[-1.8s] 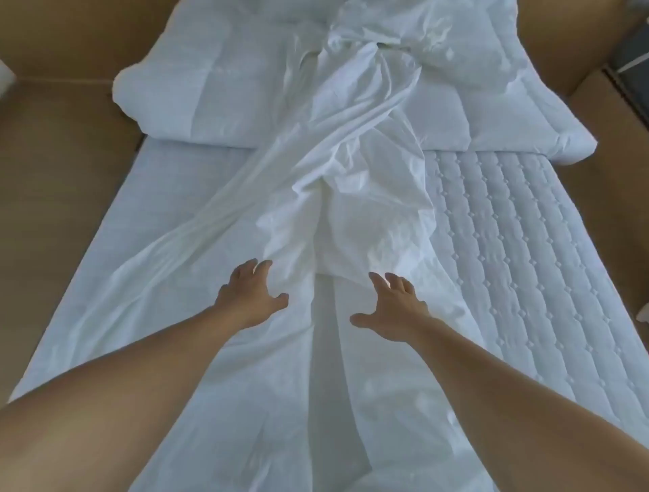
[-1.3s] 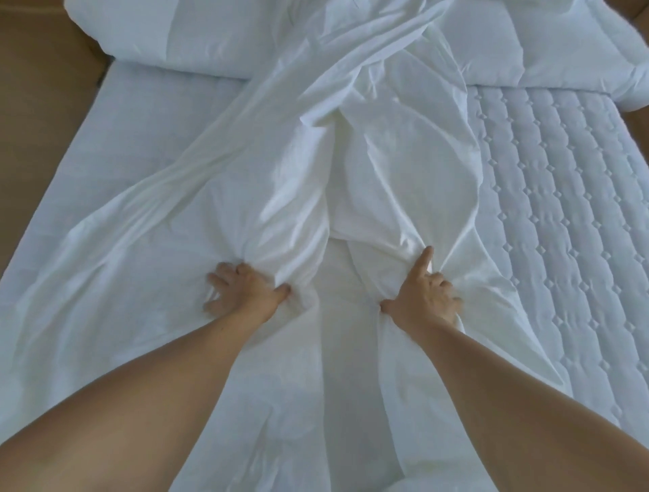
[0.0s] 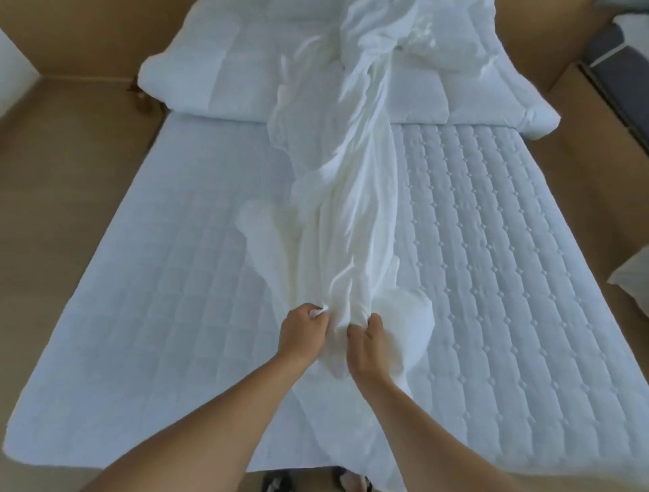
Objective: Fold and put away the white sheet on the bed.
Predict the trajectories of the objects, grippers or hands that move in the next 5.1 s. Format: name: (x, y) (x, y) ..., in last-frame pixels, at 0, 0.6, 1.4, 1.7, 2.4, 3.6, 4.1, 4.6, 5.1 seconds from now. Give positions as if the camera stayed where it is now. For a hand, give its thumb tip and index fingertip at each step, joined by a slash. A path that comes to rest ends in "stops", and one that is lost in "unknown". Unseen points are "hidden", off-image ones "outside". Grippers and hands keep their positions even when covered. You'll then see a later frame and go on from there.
white bed sheet: (340, 238) (340, 267) (363, 160) (349, 238) (345, 250) (346, 197) (356, 181) (356, 248) (349, 290)
left hand: (321, 313)/(326, 324) (334, 328)/(275, 316) (354, 230)/(335, 217) (353, 368)/(340, 356) (341, 328)/(335, 316) (337, 191)/(332, 193) (342, 167)/(337, 165) (337, 282)/(340, 295) (309, 431)/(284, 390)
right hand: (356, 333)/(358, 333) (349, 342)/(414, 328) (358, 253)/(382, 228) (365, 373)/(374, 377) (355, 332)/(365, 318) (353, 206)/(364, 206) (372, 175)/(374, 172) (380, 286)/(384, 308) (368, 423)/(390, 444)

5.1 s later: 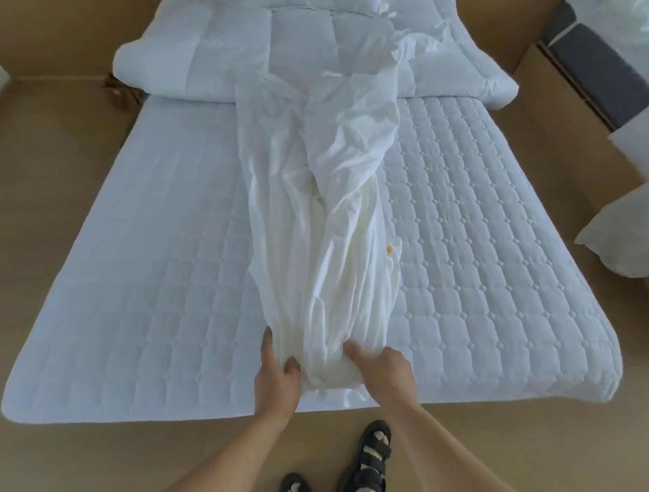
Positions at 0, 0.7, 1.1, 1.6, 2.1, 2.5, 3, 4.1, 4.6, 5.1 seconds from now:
white bed sheet: (324, 228) (322, 216) (328, 188) (320, 191) (324, 184) (324, 178) (351, 239) (341, 279) (341, 258) (342, 256)
left hand: (295, 355)/(270, 322) (318, 303)/(291, 293) (295, 217)/(267, 213) (289, 174)/(254, 171) (309, 153)/(309, 159) (309, 127)/(307, 150) (325, 261)/(297, 242) (323, 318)/(310, 302) (328, 213)/(287, 194) (325, 248)/(315, 223)
right hand: (348, 340)/(369, 362) (340, 303)/(361, 278) (336, 206)/(367, 194) (333, 174)/(377, 166) (337, 162)/(338, 155) (330, 161)/(333, 166) (365, 249)/(367, 289) (336, 337)/(346, 307) (347, 216)/(393, 186) (343, 226)/(374, 203)

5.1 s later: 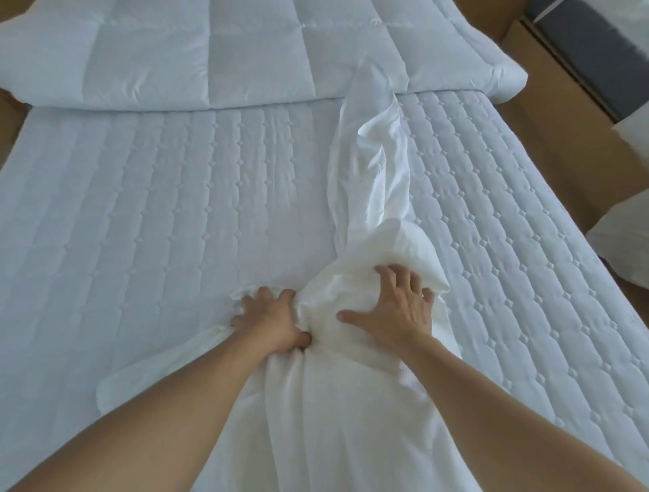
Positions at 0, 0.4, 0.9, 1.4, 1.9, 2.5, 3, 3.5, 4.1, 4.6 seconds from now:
white bed sheet: (340, 355) (334, 354) (332, 375) outside outside outside outside outside outside outside
left hand: (312, 340)/(294, 294) (312, 331)/(287, 286) (267, 313)/(252, 281) (358, 471)/(339, 408) outside outside/(254, 481) outside/(301, 461) (250, 488)/(233, 460) (218, 450)/(194, 420) outside
right hand: (339, 314)/(378, 265) (342, 269)/(374, 211) (337, 286)/(343, 264) outside outside/(402, 459) (378, 475)/(395, 377) (371, 487)/(356, 389) (271, 490)/(300, 372) outside/(268, 416) (238, 489)/(260, 395)

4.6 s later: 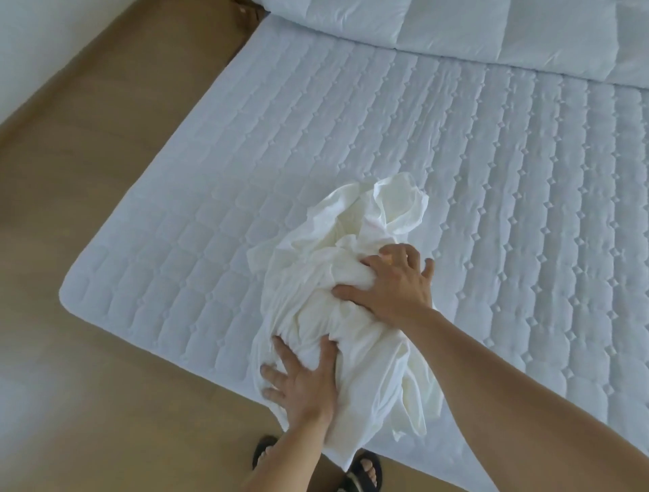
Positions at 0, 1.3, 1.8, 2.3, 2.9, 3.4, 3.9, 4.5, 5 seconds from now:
white bed sheet: (343, 314) (397, 316) (391, 308) (393, 301) (386, 305) (391, 318) (451, 264) (448, 382) (423, 382)
left hand: (328, 335)/(275, 334) (359, 286)/(354, 262) (368, 277)/(340, 249) (366, 281)/(332, 254) (369, 279)/(321, 247) (372, 291)/(336, 260) (428, 241)/(398, 178) (433, 376)/(408, 336) (373, 320)/(368, 318)
right hand: (331, 289)/(357, 258) (399, 299)/(399, 255) (381, 287)/(409, 240) (390, 285)/(426, 266) (385, 279)/(421, 220) (391, 290)/(414, 259) (453, 245)/(511, 200) (522, 355)/(555, 357) (449, 330)/(472, 303)

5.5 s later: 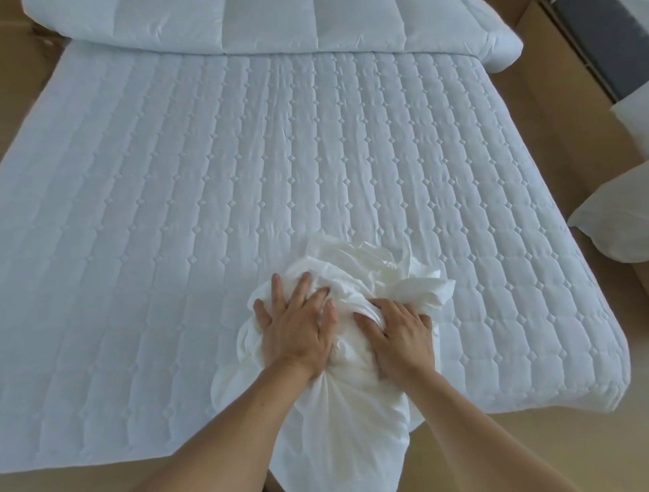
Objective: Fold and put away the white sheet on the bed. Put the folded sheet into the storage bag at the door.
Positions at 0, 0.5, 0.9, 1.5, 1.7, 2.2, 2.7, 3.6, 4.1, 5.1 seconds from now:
white bed sheet: (343, 355) (341, 347) (344, 344) (342, 197) (328, 294) (314, 313) (317, 313) (313, 319) (312, 327) hidden
left hand: (329, 301)/(325, 285) (326, 297)/(291, 283) (321, 299)/(291, 289) (319, 142)/(305, 107) (289, 272)/(276, 257) (281, 270)/(279, 273) (286, 262)/(279, 264) (283, 280)/(273, 263) (282, 287)/(270, 269) unknown
right hand: (361, 314)/(364, 304) (354, 302)/(395, 274) (353, 307)/(387, 286) (360, 183)/(404, 128) (319, 288)/(340, 246) (307, 279)/(296, 238) (306, 264)/(330, 234) (309, 284)/(337, 250) (310, 290)/(337, 262) unknown

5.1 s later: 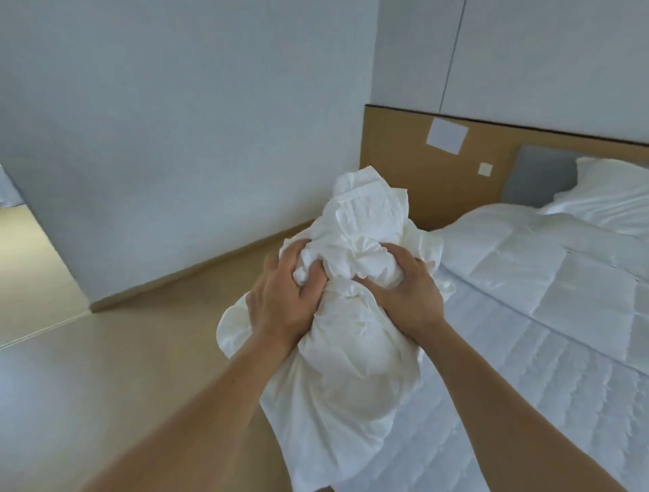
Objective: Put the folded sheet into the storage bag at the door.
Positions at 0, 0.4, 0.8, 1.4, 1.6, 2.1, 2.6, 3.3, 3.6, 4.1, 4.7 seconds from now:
white bed sheet: (340, 325) (18, 283) outside outside outside outside outside outside outside outside outside
left hand: (318, 261)/(307, 242) outside outside outside outside outside outside outside outside outside outside
right hand: (354, 275)/(376, 240) outside/(45, 163) outside outside outside outside outside outside outside outside outside

